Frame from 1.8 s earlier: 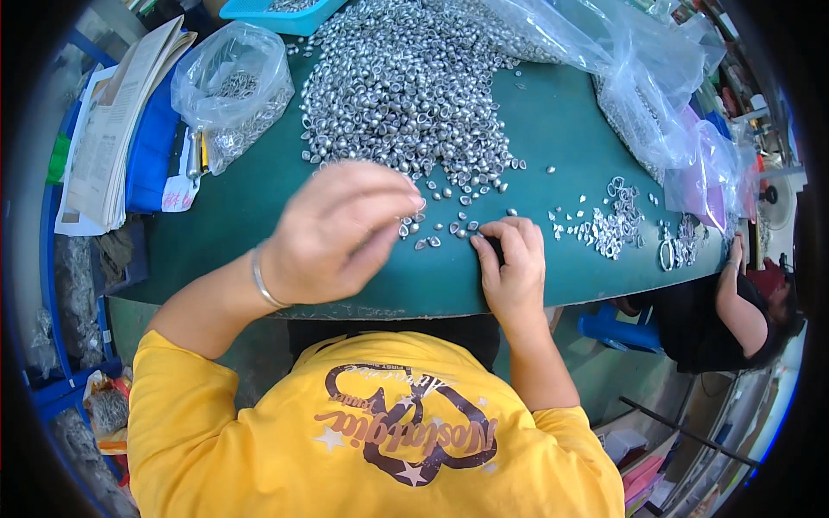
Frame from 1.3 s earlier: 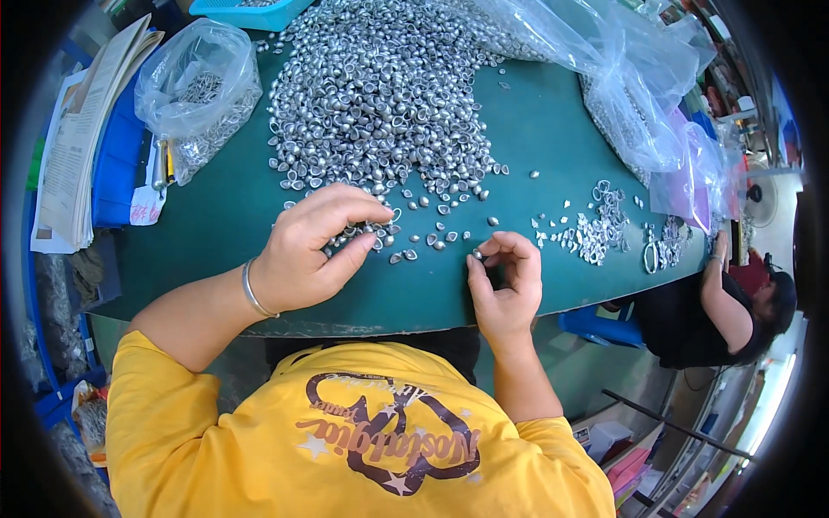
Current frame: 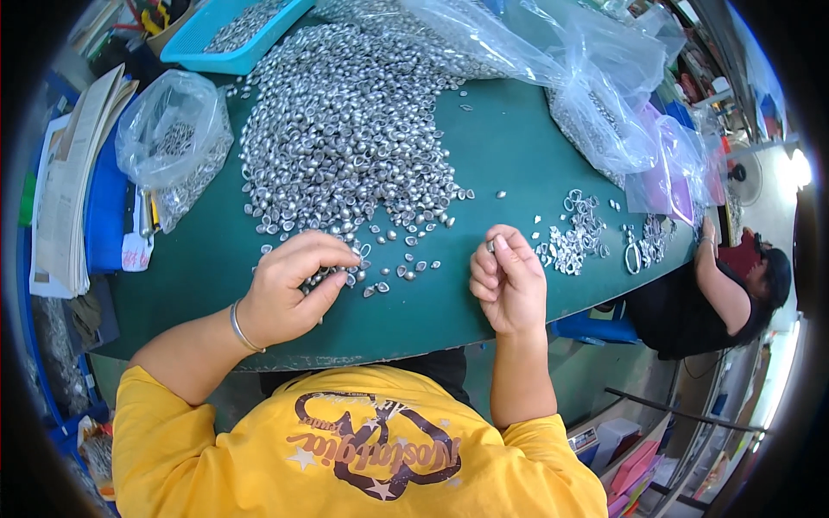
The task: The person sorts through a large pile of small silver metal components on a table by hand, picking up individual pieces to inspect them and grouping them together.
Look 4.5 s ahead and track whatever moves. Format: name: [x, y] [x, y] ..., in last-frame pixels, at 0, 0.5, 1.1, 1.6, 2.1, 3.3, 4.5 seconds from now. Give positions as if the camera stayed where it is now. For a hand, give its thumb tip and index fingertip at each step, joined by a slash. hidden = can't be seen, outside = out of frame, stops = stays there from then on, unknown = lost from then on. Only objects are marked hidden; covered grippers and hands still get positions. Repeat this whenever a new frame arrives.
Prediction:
left hand: [339, 275]/[352, 264] [337, 274]/[350, 265] [337, 275]/[350, 265] [338, 271]/[348, 261] [383, 243]/[397, 236] [415, 225]/[427, 217] [438, 299]/[460, 307]
right hand: [499, 239]/[491, 237] [519, 220]/[511, 235] [504, 190]/[516, 190] [487, 192]/[479, 196] [497, 190]/[488, 181] [467, 216]/[457, 210] [467, 223]/[470, 213]

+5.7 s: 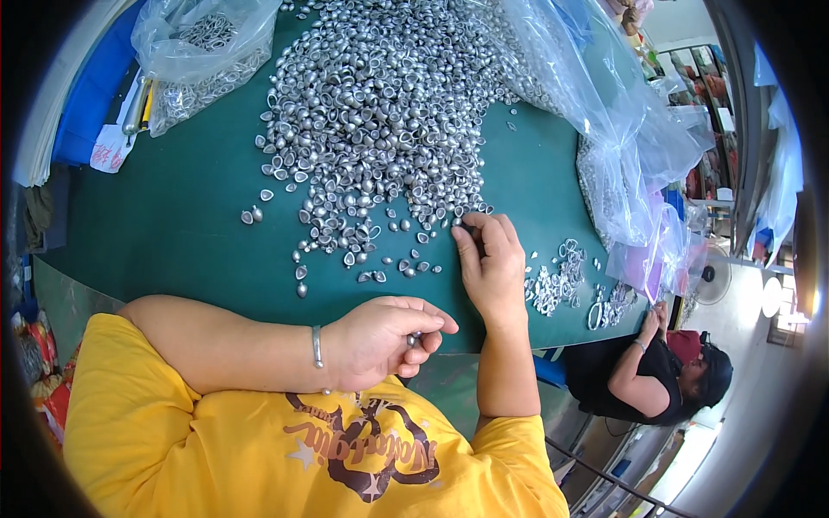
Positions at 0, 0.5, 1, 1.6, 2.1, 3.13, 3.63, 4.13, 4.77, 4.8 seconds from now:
handful of silver metal caps: hidden hidden hidden hidden [505, 240] hidden hidden [486, 235] hidden hidden
right hand: [463, 228]/[472, 223] [490, 222]/[488, 215] [499, 236]/[500, 228] [476, 214]/[478, 209] [507, 225]/[499, 227] [448, 220]/[449, 212] [474, 221]/[474, 217] [452, 223]/[453, 211] [457, 211]/[459, 202] [456, 213]/[458, 203]

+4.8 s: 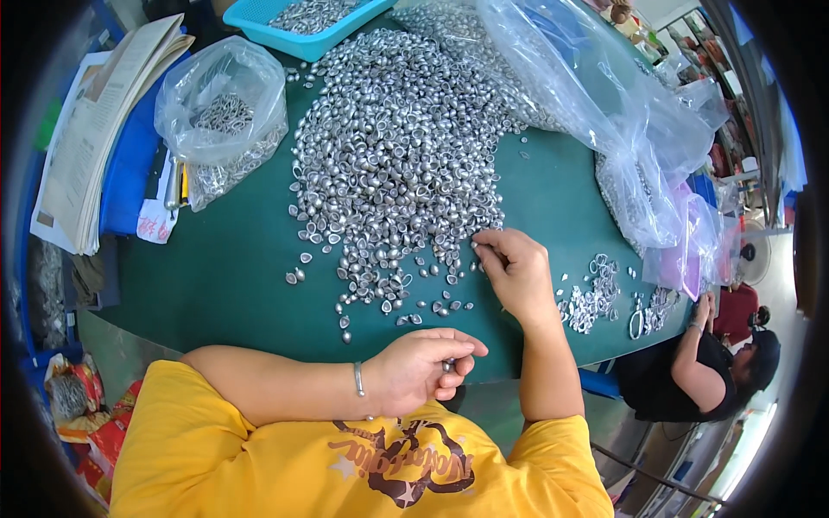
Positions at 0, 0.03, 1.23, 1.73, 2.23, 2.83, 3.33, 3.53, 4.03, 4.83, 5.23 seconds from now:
handful of silver metal caps: hidden hidden [515, 275] [500, 291] hidden hidden hidden hidden hidden [491, 268] hidden
small silver metal cap: hidden hidden hidden [444, 311] [446, 310] [546, 263] [551, 251] [550, 255] hidden hidden hidden
left hand: [467, 344]/[480, 352] [466, 344]/[479, 352] [471, 351]/[482, 360] [428, 295]/[428, 287] [426, 297]/[433, 294] [456, 347]/[464, 343] [485, 318]/[488, 311] [476, 321]/[477, 313] [424, 257]/[434, 253] [407, 253]/[424, 256] [365, 205]/[382, 215]
right hand: [482, 247]/[483, 238] [482, 249]/[482, 240] [488, 282]/[483, 275] [484, 264]/[473, 262] [460, 308]/[457, 298] [543, 259]/[534, 252] [555, 246]/[544, 242] [553, 249]/[543, 245] [484, 252]/[483, 254] [456, 257]/[459, 245] [492, 223]/[488, 219]

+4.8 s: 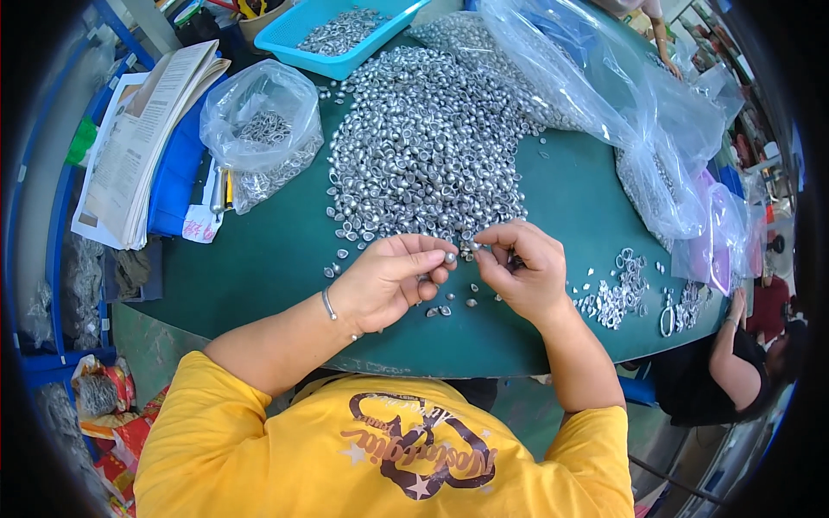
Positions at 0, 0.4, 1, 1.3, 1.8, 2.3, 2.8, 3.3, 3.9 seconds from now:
handful of silver metal caps: [514, 260] hidden hidden hidden hidden hidden hidden [544, 230] hidden
left hand: [435, 248]/[451, 252] [395, 205]/[411, 214] [435, 242]/[435, 232] [424, 243]/[427, 236] [427, 247]/[430, 240] [436, 244]/[438, 237] [431, 219]/[438, 217] [429, 214]/[427, 210] [434, 243]/[439, 238]
right hand: [481, 252]/[482, 239] [513, 219]/[510, 215] [470, 249]/[469, 243] [466, 250]/[467, 245] [469, 246]/[468, 241] [466, 247]/[467, 241] [466, 252]/[462, 243] [555, 214]/[546, 211] [482, 252]/[480, 245]

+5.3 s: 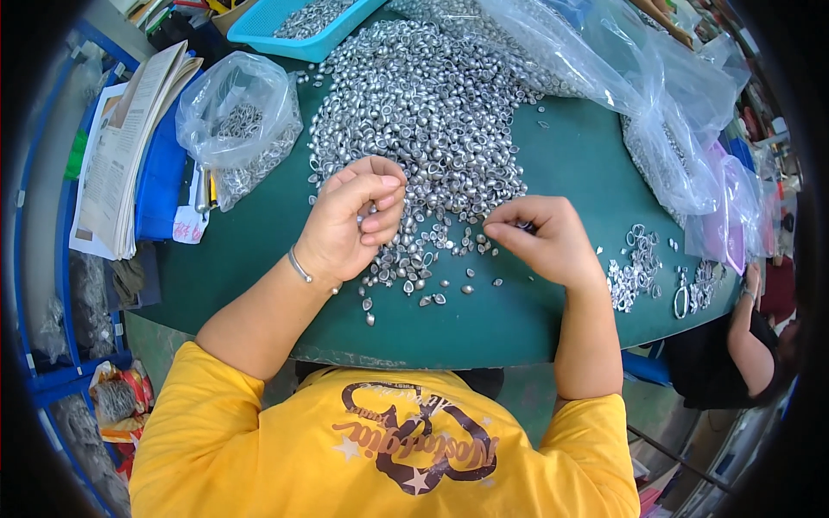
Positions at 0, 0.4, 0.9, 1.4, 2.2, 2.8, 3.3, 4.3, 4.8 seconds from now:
handful of silver metal caps: [370, 210] [387, 225] [407, 242] [448, 317] [449, 337] stops
handful of silver metal caps: [527, 227] [524, 231] [554, 211] hidden hidden hidden hidden hidden hidden
left hand: [390, 178]/[399, 180] [410, 193]/[417, 191] [424, 211]/[440, 228] [466, 280]/[476, 304] [471, 304]/[479, 329] stops
right hand: [500, 232]/[493, 221] [493, 245]/[483, 233] [564, 187]/[549, 193] [536, 236]/[536, 218] [596, 229]/[596, 223] [587, 230]/[573, 226] [529, 227]/[540, 220] [539, 222]/[537, 213] [528, 245]/[533, 233]

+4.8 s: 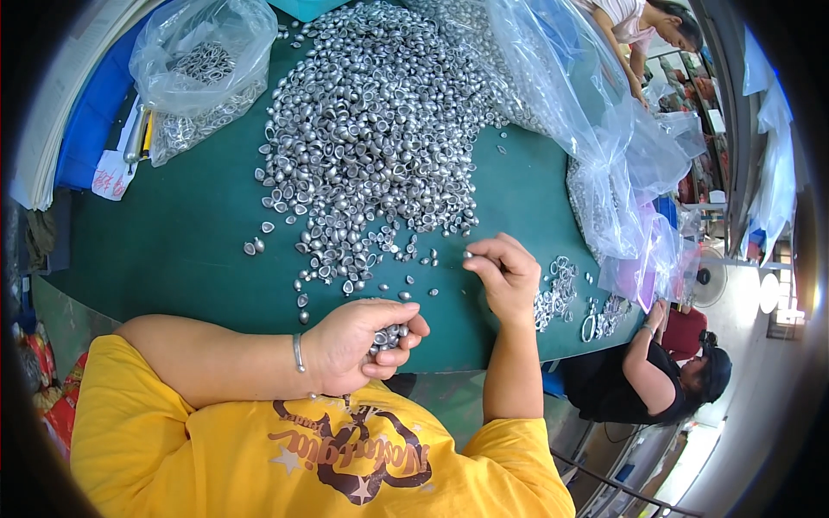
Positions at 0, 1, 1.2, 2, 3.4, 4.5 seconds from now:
handful of silver metal caps: [389, 338] [361, 325] [329, 300] hidden hidden hidden
left hand: [410, 306]/[419, 333] [390, 296]/[409, 303] [345, 260]/[367, 255] [388, 192]/[413, 176] [344, 304]/[355, 282] [369, 329]/[373, 322]
right hand: [464, 259]/[472, 249] [401, 179]/[396, 175] outside [597, 112]/[576, 94] [421, 287]/[422, 281] [387, 340]/[394, 328]

